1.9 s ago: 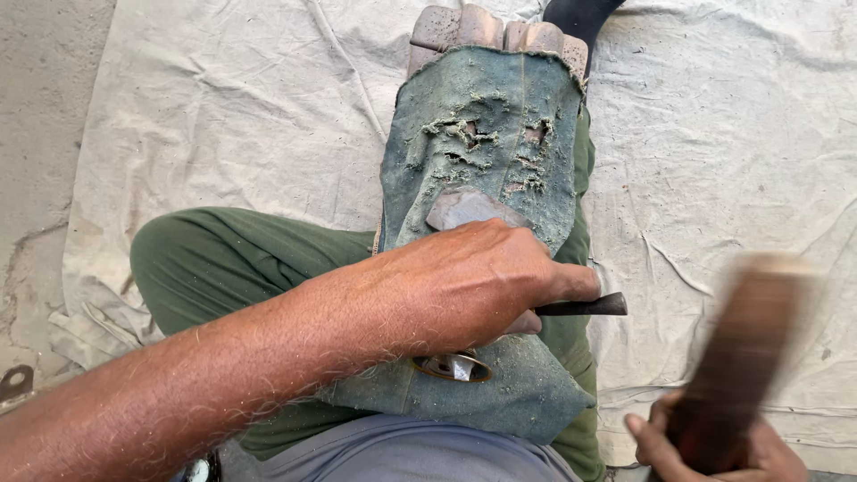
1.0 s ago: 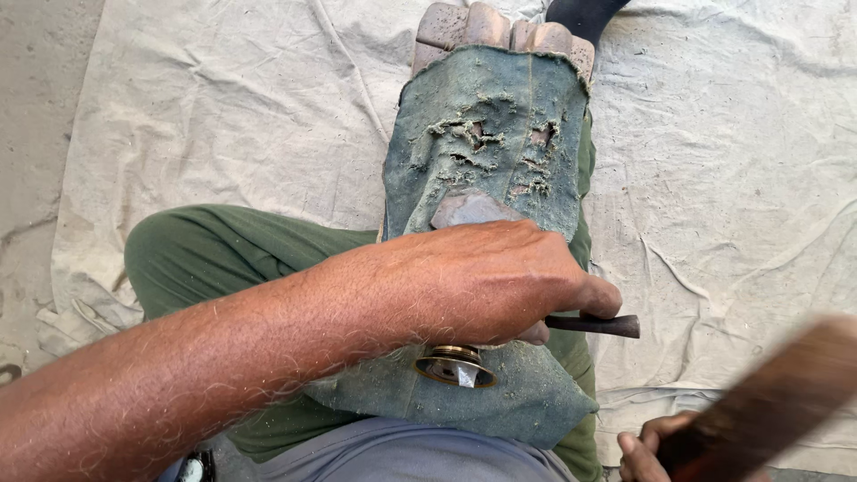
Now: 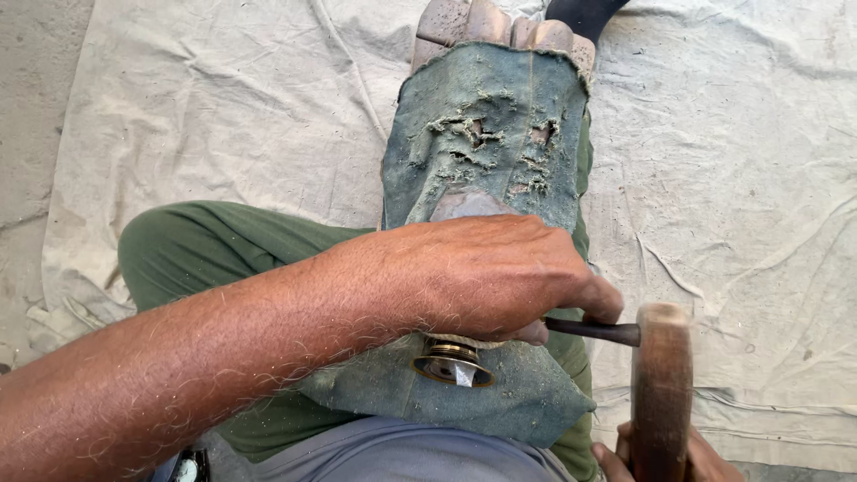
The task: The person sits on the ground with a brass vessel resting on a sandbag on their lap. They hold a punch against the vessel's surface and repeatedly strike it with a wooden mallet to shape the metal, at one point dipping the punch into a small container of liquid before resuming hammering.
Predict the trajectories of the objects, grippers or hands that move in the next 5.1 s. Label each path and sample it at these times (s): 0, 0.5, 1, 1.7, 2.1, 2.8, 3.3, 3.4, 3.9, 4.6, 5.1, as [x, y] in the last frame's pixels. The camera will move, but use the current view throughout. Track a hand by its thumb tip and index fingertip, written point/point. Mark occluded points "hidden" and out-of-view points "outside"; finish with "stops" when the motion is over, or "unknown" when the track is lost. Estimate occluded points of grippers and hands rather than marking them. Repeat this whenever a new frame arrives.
wooden mallet: [662, 399] [651, 390] [742, 346] [757, 237] [735, 248] [827, 305] [827, 339] [698, 325] [747, 322] [796, 330] [818, 278]
dark metal punch: [591, 329] [594, 331] [535, 276] [531, 285] [528, 290] [532, 294] [531, 300] [529, 302] [532, 305] [534, 305] [474, 252]
engraved brass vessel: [454, 349] [455, 354] [464, 354] [456, 358] [446, 356] [441, 355] [436, 354] [435, 355] [437, 350] [438, 347] [448, 338]
left hand: [537, 352]/[620, 315] [543, 348]/[614, 325] [518, 325]/[550, 259] [512, 327]/[544, 257] [501, 331]/[543, 267] [497, 333]/[547, 275] [494, 338]/[554, 281] [496, 342]/[556, 281] [497, 342]/[554, 288] [493, 342]/[556, 290] [473, 309]/[477, 244]
right hand: [608, 439]/[635, 464] [592, 436]/[618, 433] [674, 400]/[699, 364] [690, 333]/[722, 283] [690, 335]/[708, 287] [709, 383]/[734, 344] [702, 390]/[723, 356] [699, 394]/[722, 362] [702, 384]/[728, 359] [705, 394]/[722, 367] [710, 380]/[734, 344]

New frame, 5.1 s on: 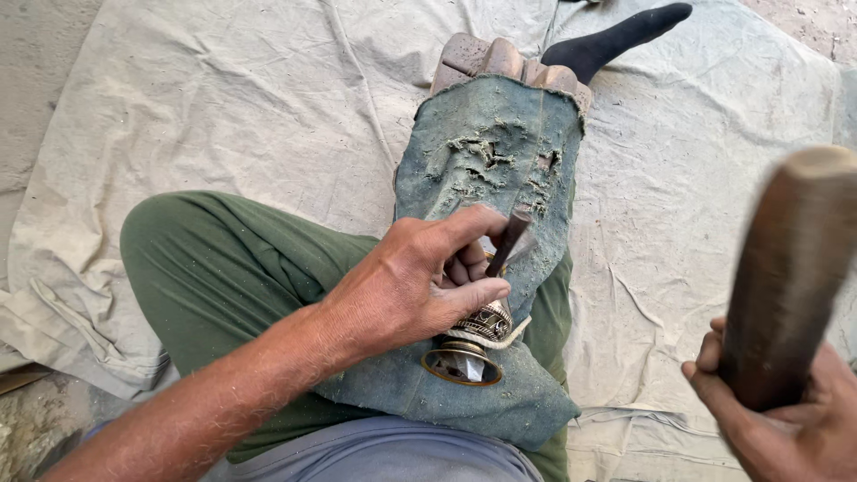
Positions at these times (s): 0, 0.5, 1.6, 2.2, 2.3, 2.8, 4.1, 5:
wooden mallet: [787, 284] [651, 247] [662, 295] [755, 273] [664, 306] [690, 300] [675, 249] [708, 207]
dark metal punch: [506, 245] [513, 263] [519, 268] [524, 272] [525, 275] [526, 277] [481, 253] [489, 259]
left hand: [503, 296]/[510, 238] [508, 303]/[522, 241] [501, 311]/[530, 245] [503, 312]/[538, 254] [503, 313]/[539, 254] [502, 314]/[541, 259] [483, 300]/[489, 237] [482, 304]/[498, 240]
right hand: [700, 376]/[720, 343] [711, 317]/[712, 273] [705, 341]/[714, 295] [698, 359]/[721, 315] [699, 362]/[720, 320] [703, 369]/[721, 341] [721, 322]/[736, 268] [712, 319]/[718, 276]

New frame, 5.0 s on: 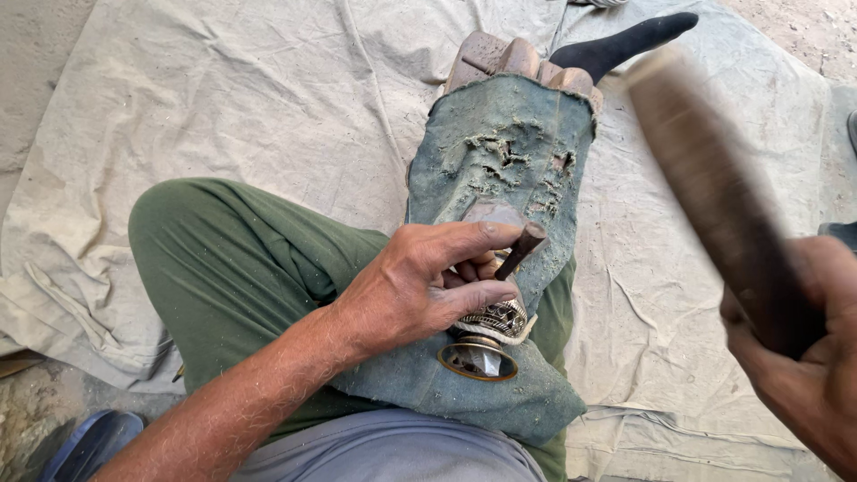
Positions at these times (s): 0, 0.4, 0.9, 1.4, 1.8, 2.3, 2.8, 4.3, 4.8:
wooden mallet: [723, 212] [739, 224] [769, 215] [789, 233] [817, 250] [700, 339] [730, 338] [718, 336] [747, 346]
dark metal punch: [517, 254] [519, 257] [522, 257] [522, 262] [526, 264] [587, 291] [595, 287] [596, 296] [598, 300]
engraved brass vessel: [490, 317] [490, 319] [488, 317] [486, 317] [486, 318] [491, 356] [516, 366] [506, 362] [501, 355]
left hand: [509, 298]/[527, 236] [511, 302]/[532, 238] [511, 300]/[535, 235] [506, 301]/[536, 239] [507, 300]/[543, 243] [562, 328]/[598, 275] [571, 323]/[600, 277] [568, 326]/[606, 282] [568, 327]/[613, 282]
right hand: [723, 319]/[731, 278] [726, 315]/[745, 274] [706, 332]/[718, 289] [717, 336]/[725, 305] [724, 347]/[728, 306] [642, 366]/[661, 329] [651, 408]/[680, 378] [656, 396]/[683, 364] [645, 409]/[669, 372]

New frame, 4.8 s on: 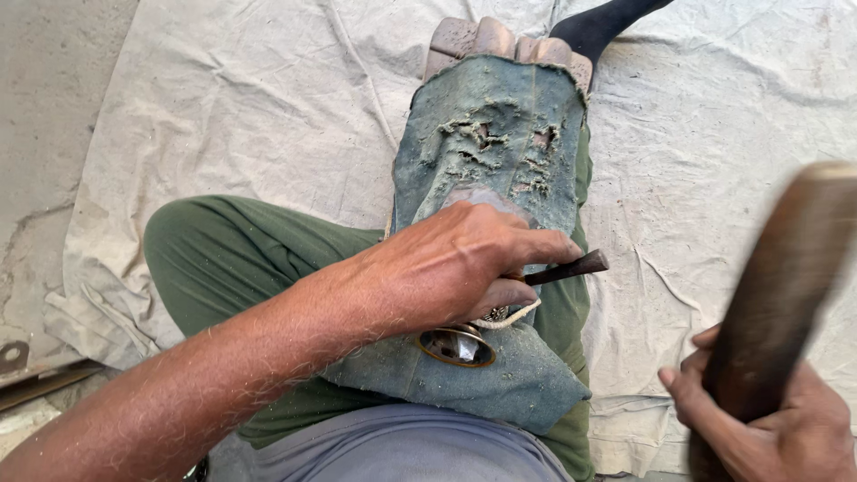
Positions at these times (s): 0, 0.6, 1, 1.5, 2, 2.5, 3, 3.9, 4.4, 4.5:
wooden mallet: [774, 315] [705, 332] [670, 343] [707, 351] [779, 365] [750, 365] [750, 330] [772, 302] [786, 335] [783, 335]
dark metal punch: [562, 270] [562, 277] [562, 280] [563, 281] [566, 281] [571, 264] [576, 276] [552, 252] [542, 249] [539, 252]
engraved brass vessel: [463, 335] [464, 326] [462, 322] [461, 315] [461, 309] [461, 306] [463, 309] [453, 301] [452, 295] [450, 292]
left hand: [533, 301]/[577, 250] [526, 311]/[575, 265] [525, 311]/[582, 261] [522, 311]/[583, 263] [524, 309]/[584, 264] [532, 303]/[584, 252] [528, 304]/[583, 265] [519, 293]/[567, 241] [506, 289]/[563, 233] [503, 290]/[563, 236]
right hand: [659, 391]/[686, 350] [650, 390]/[680, 365] [654, 413]/[684, 389] [649, 399]/[680, 387] [645, 403]/[677, 393] [651, 393]/[705, 355] [653, 372]/[683, 335] [675, 353]/[703, 297] [698, 339]/[742, 290] [704, 332]/[750, 281]

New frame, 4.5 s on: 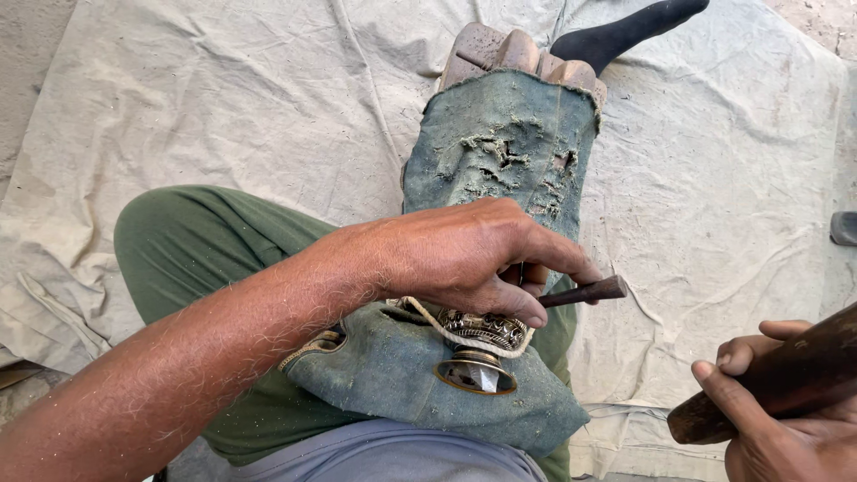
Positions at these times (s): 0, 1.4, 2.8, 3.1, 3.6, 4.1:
wooden mallet: [777, 378] [688, 253] [652, 381] [700, 380] [572, 367] [564, 357]
dark metal punch: [578, 295] [530, 264] [610, 337] [605, 326] [560, 439] [439, 407]
engraved brass vessel: [482, 327] [476, 325] [491, 352] [490, 350] [525, 298] [500, 327]
left hand: [540, 330]/[604, 280] [511, 308]/[540, 254] [566, 361]/[628, 330] [567, 353]/[617, 319] [524, 409]/[548, 399] [463, 379]/[459, 370]
right hand: [703, 368]/[749, 325] [723, 320]/[743, 275] [601, 411]/[636, 393] [610, 405]/[641, 379] [542, 389]/[552, 360] [537, 382]/[545, 352]

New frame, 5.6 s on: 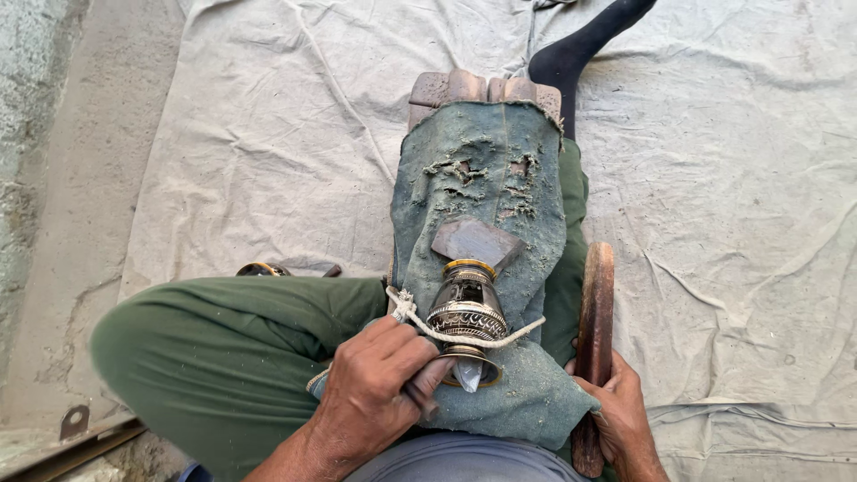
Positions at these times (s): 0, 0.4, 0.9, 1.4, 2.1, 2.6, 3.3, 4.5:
wooden mallet: [595, 351] [595, 344] [590, 345] [554, 346] [554, 346] [554, 346] [554, 346] [592, 344]
dark metal punch: [418, 395] [365, 271] [322, 203] [322, 248] [323, 398] [444, 418] [398, 430] hidden
engraved brass vessel: [467, 315] [433, 316] [337, 215] [306, 203] stops
engraved brass vessel: [261, 270] [261, 270] [261, 270] [260, 272] [389, 351] [453, 316] stops
white knotted rope: [458, 340] [458, 340] [458, 340] [458, 340] [446, 263] [429, 273] [425, 329] [425, 329]
left hand: [448, 366]/[434, 358] [412, 294]/[400, 316] [334, 211]/[326, 210] [260, 272]/[265, 255] [366, 380]/[351, 369] [440, 400]/[451, 355] [440, 389]/[438, 363] [473, 410]/[495, 399]
right hand: [566, 375]/[576, 349] [567, 367]/[577, 346] [570, 388]/[580, 357] [608, 375]/[615, 341] [520, 280]/[527, 265] [484, 290]/[481, 274] [559, 431]/[567, 412] [568, 393]/[606, 348]

